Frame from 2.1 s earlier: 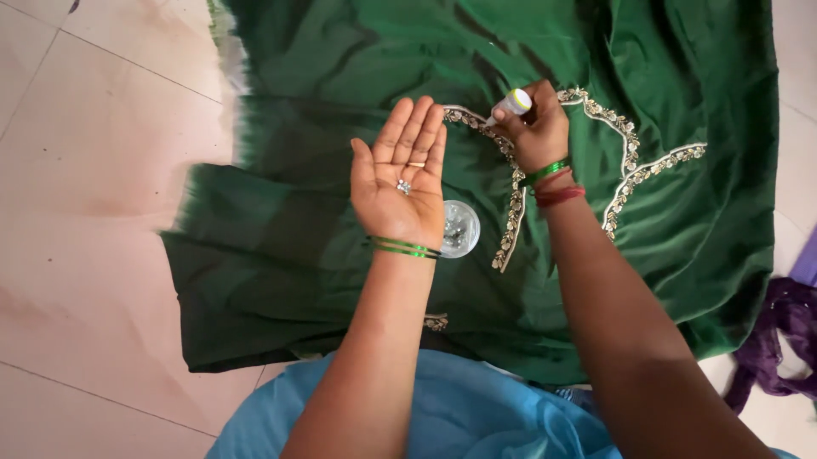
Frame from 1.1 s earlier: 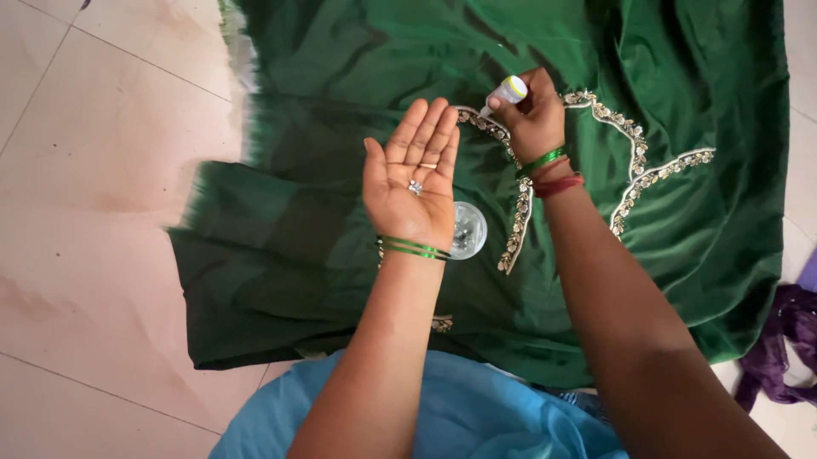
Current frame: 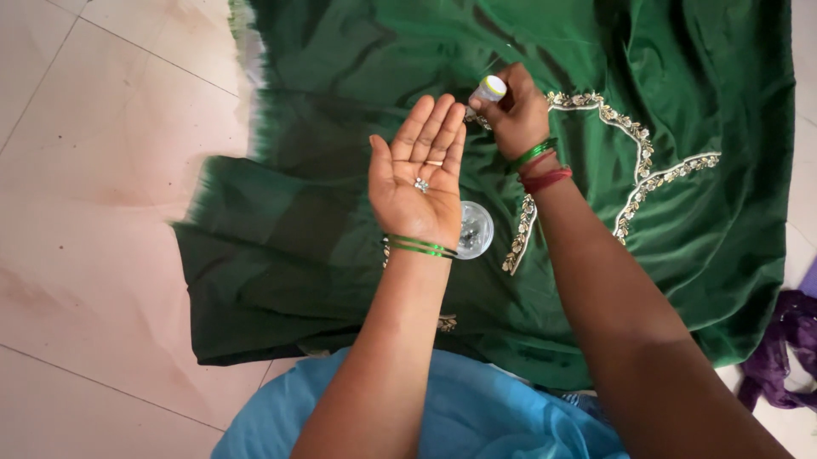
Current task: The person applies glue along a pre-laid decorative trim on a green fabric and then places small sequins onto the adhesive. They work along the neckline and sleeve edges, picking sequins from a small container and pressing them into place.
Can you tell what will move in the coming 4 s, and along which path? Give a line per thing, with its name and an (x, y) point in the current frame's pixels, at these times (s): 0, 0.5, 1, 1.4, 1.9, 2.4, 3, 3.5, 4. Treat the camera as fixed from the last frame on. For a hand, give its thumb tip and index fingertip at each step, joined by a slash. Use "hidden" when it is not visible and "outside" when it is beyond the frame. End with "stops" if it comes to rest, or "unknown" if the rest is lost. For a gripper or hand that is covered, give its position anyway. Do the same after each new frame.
small white glue bottle: (488, 93) (476, 89) (467, 96) (596, 89) (575, 115) (563, 118) (579, 97) (568, 99) (591, 91)
right hand: (473, 98)/(496, 88) (462, 98)/(482, 86) (457, 103)/(476, 87) (587, 85)/(603, 80) (565, 114)/(586, 110) (552, 117)/(571, 111) (568, 96)/(590, 89) (555, 98)/(576, 92) (581, 86)/(602, 85)

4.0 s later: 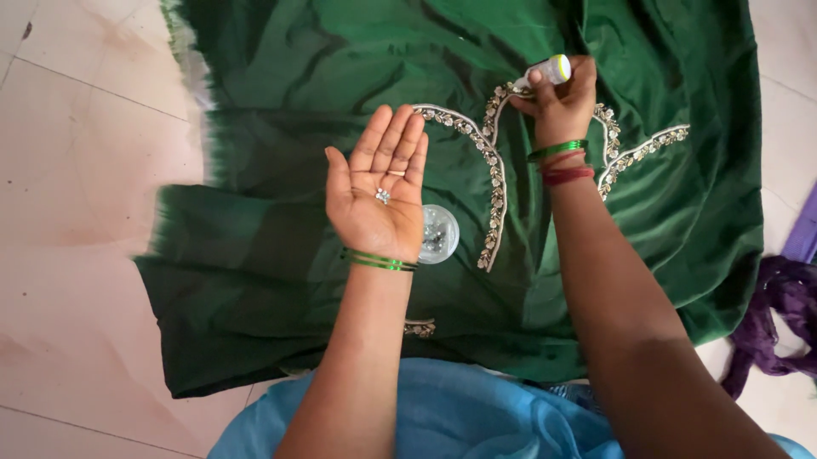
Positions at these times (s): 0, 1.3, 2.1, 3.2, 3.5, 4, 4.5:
small white glue bottle: (546, 73) (573, 77) (562, 78) (581, 81) (623, 75) (612, 74) (598, 75)
left hand: (325, 148)/(386, 110) (334, 151)/(396, 115) (336, 148)/(398, 114) (340, 148)/(402, 114) stops
right hand: (535, 69)/(557, 65) (564, 75)/(586, 70) (548, 74)/(569, 73) (569, 78)/(591, 76) (610, 70)/(635, 68) (602, 65)/(624, 67) (587, 71)/(611, 68)

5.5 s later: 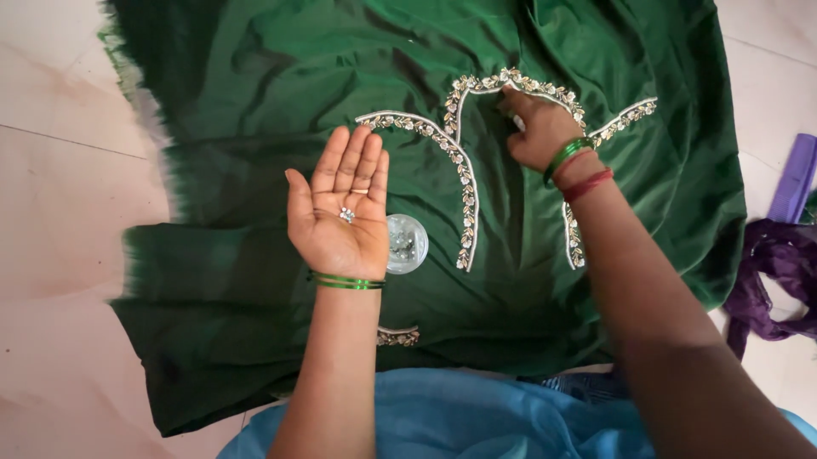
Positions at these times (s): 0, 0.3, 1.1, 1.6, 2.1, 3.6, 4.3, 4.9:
small white glue bottle: (518, 120) (530, 114) (556, 43) (540, 46) (539, 49) (559, 71) (585, 74) (582, 75)
right hand: (516, 132)/(500, 90) (531, 128)/(507, 107) (565, 28)/(579, 20) (536, 41)/(551, 29) (532, 45)/(551, 31) (547, 74)/(564, 61) (574, 75)/(589, 66) (566, 78)/(586, 67)

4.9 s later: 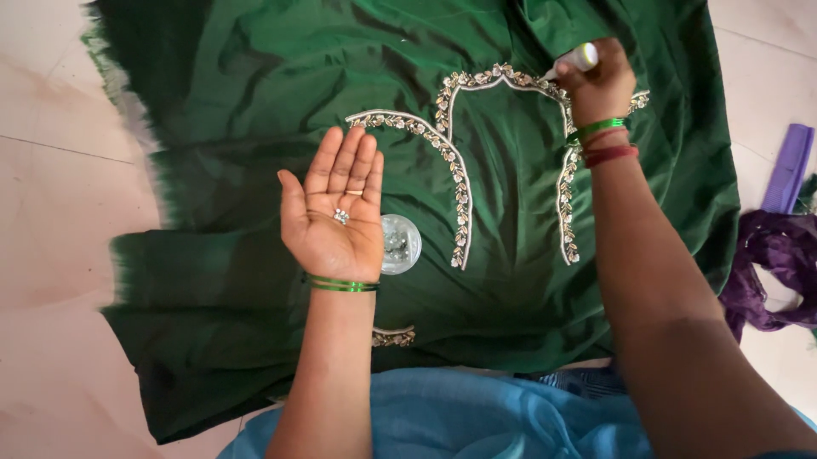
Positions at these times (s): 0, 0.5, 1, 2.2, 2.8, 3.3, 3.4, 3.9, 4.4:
small white glue bottle: (576, 61) (601, 72) (596, 75) (607, 94) (626, 118) (614, 118) (613, 119) (679, 146) (694, 119)
left hand: (277, 172)/(335, 131) (281, 172)/(339, 131) (283, 171)/(340, 132) (285, 172)/(344, 133) (288, 174)/(344, 137) (290, 175)/(347, 137) (290, 175)/(347, 137) (285, 178)/(342, 139) (296, 181)/(349, 149)
right hand: (559, 66)/(579, 53) (587, 73)/(608, 62) (580, 79)/(601, 68) (591, 96)/(612, 87) (614, 116)/(635, 106) (600, 120)/(618, 111) (599, 122)/(618, 111) (670, 137)/(684, 138) (686, 114)/(704, 114)

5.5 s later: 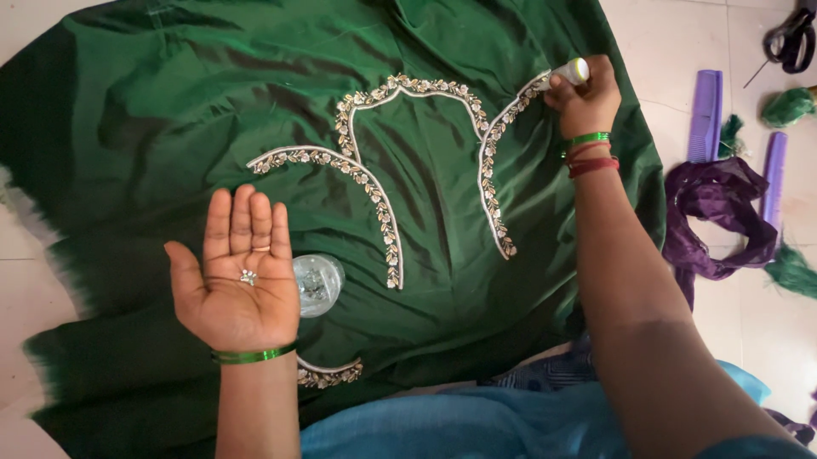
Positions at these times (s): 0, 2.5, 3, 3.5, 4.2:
small white glue bottle: (571, 74) (578, 83) (587, 86) (567, 85) (546, 113)
small bunch of silver sequins: (248, 275) hidden hidden (578, 439) (488, 329)
right hand: (556, 76)/(574, 66) (565, 87)/(587, 78) (570, 86)/(593, 76) (551, 91)/(573, 81) (535, 113)/(552, 109)

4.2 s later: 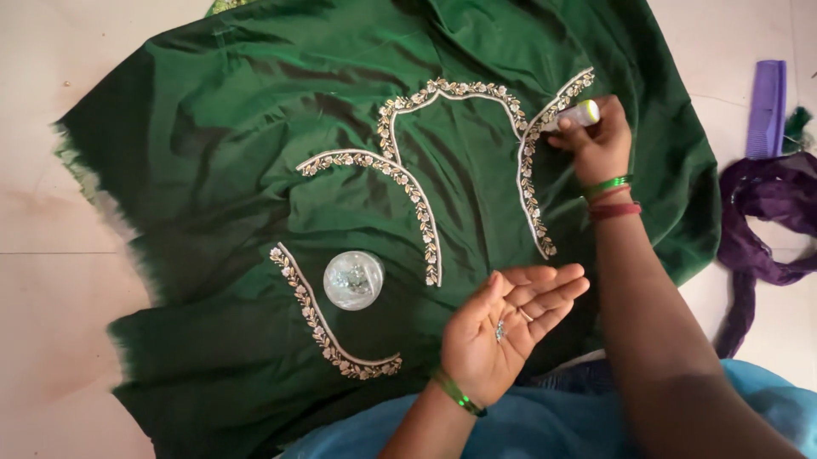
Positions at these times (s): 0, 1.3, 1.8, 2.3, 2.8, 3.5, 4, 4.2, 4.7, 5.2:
small white glue bottle: (576, 116) (574, 135) (572, 137) (582, 137) (565, 162) (575, 159) (563, 177) (562, 178) (567, 175) (575, 188)
small bunch of silver sequins: (499, 331) (506, 325) (511, 325) (511, 326) (518, 323) (522, 325) (516, 319) (516, 317) (517, 317) (530, 320)
left hand: (493, 272)/(549, 273) (502, 268)/(566, 266) (511, 266)/(574, 266) (515, 270)/(575, 270) (526, 268)/(585, 274) (529, 273)/(586, 277) (521, 267)/(576, 270) (522, 267)/(577, 270) (523, 267)/(579, 270) (539, 270)/(595, 279)
right hand: (564, 117)/(582, 111) (562, 138)/(580, 128) (560, 141)/(578, 130) (565, 141)/(583, 132) (553, 165)/(568, 157) (561, 162)/(578, 153) (552, 180)/(565, 172) (550, 182)/(564, 173) (554, 179)/(569, 169) (562, 191)/(576, 184)

